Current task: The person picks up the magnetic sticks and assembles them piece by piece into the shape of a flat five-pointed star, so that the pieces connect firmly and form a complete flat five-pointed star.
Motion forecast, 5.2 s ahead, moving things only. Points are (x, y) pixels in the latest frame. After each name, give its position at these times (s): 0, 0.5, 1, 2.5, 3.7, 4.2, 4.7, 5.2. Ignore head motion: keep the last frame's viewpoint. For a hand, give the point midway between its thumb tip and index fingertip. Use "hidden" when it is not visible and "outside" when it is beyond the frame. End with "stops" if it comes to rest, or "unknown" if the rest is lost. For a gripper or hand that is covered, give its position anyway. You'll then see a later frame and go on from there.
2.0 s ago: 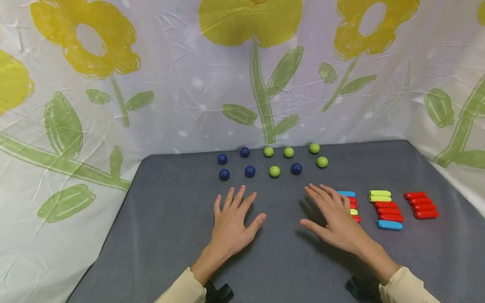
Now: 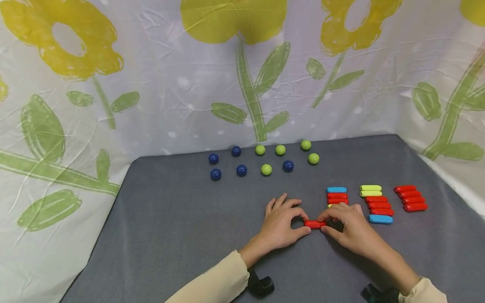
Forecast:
red magnetic stick: (315, 225) (297, 226) (270, 225) (243, 214) (239, 208) stops
green magnetic ball: (266, 169) (266, 169) (266, 169) (266, 169) (259, 186) (257, 198) (256, 204) (255, 204)
left hand: (302, 224) (285, 228) (261, 226) (239, 216) (236, 211) stops
right hand: (312, 224) (295, 225) (271, 225) (252, 191) (253, 185) (250, 199) (249, 205) (249, 206)

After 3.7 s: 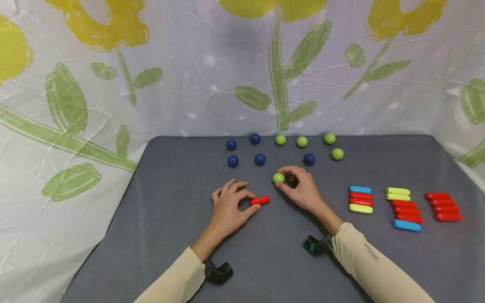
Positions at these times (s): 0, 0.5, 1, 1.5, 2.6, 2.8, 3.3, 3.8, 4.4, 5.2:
green magnetic ball: (278, 178) (275, 191) (275, 197) (273, 197) (273, 199) (273, 199) (273, 200) (273, 200) (271, 205) (268, 209)
yellow-green magnetic stick: (361, 209) (361, 209) (361, 209) (361, 209) (361, 209) (361, 209) (358, 209) (336, 208) (303, 207) (285, 213)
right hand: (271, 177) (267, 191) (267, 197) (267, 198) (327, 203) (342, 206) (345, 210) (324, 210) (291, 208) (273, 215)

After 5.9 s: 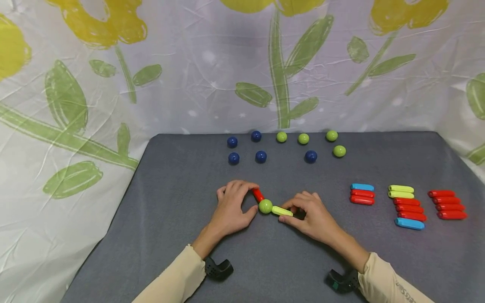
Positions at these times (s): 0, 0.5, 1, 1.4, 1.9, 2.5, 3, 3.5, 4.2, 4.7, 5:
red magnetic stick: (258, 194) (258, 188) (255, 191) (248, 188) (247, 187) (247, 187) (247, 187) (247, 188) (247, 187) (250, 180) (252, 180)
green magnetic ball: (265, 206) (262, 205) (259, 205) (255, 199) (253, 199) (253, 201) (253, 200) (252, 200) (252, 199) (253, 195) (254, 194)
yellow-green magnetic stick: (282, 211) (277, 212) (274, 212) (269, 206) stops
dark blue magnetic ball: (311, 157) (311, 157) (311, 157) (311, 157) (311, 157) (308, 160) (301, 168) (288, 195) (284, 209) stops
left hand: (253, 195) (263, 204) (262, 208) (258, 202) (258, 202) (257, 203) (258, 203) (259, 204) (259, 203) (255, 194) (255, 193)
right hand: (274, 215) (270, 216) (269, 216) (283, 191) (300, 160) (298, 159) (292, 166) (279, 194) (275, 210) stops

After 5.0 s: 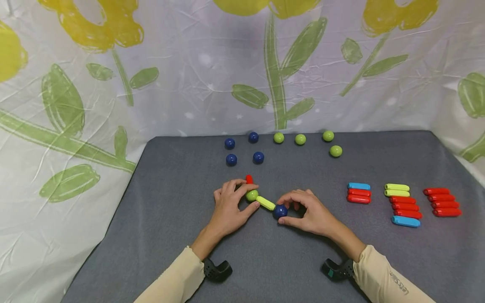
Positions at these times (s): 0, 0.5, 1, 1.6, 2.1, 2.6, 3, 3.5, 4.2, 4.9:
red magnetic stick: (250, 181) (252, 181) (250, 181) (249, 181) (248, 180) (248, 180) (248, 183) (258, 196) (273, 218) (282, 221)
green magnetic ball: (252, 194) (252, 194) (251, 194) (251, 196) (249, 194) (249, 194) (250, 196) (253, 202) (286, 207) (293, 206)
yellow-green magnetic stick: (266, 203) (266, 203) (266, 202) (267, 201) (263, 201) (263, 200) (264, 202) (269, 201) (280, 193) (282, 194)
dark blue magnetic ball: (280, 211) (280, 211) (281, 209) (282, 206) (278, 207) (277, 207) (280, 207) (287, 202) (275, 180) (273, 183)
left hand: (253, 194) (252, 194) (252, 194) (252, 195) (250, 192) (249, 192) (252, 196) (256, 201) (268, 217) (268, 217)
right hand: (272, 212) (272, 211) (273, 208) (274, 205) (277, 206) (316, 200) (308, 207) (278, 200) (275, 185) (275, 195)

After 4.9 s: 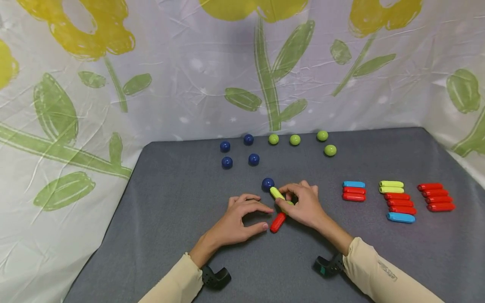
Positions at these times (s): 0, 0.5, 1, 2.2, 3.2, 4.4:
red magnetic stick: (278, 222) (292, 233) (303, 246) (307, 272) stops
green magnetic ball: (289, 206) (300, 214) (307, 225) (298, 245) stops
yellow-green magnetic stick: (277, 194) (286, 203) (292, 215) (280, 244) (281, 244) (282, 238)
dark blue magnetic ball: (268, 184) (275, 193) (277, 205) (261, 243) (261, 243) (263, 236)
light blue magnetic stick: (354, 183) (354, 183) (354, 183) (354, 183) (355, 182) (305, 188)
left hand: (264, 218) (260, 209) (272, 191) (330, 174) (340, 181) (292, 187)
right hand: (271, 196) (280, 206) (284, 220) (273, 246) (274, 246) (275, 241)

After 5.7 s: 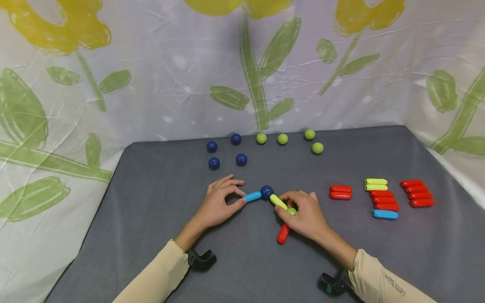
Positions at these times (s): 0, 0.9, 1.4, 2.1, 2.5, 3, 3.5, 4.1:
red magnetic stick: (283, 233) (272, 238) stops
green magnetic ball: (291, 213) (284, 225) (285, 225) (285, 230) stops
yellow-green magnetic stick: (278, 203) (276, 209) (278, 214) stops
dark blue magnetic ball: (241, 160) (241, 160) (241, 160) (241, 160) (241, 160) (241, 158) (238, 172) (237, 192)
left hand: (240, 199) (240, 194) (241, 193) (222, 172) (231, 157) (237, 157) (234, 172) (234, 191)
right hand: (271, 205) (272, 204) (252, 193) stops

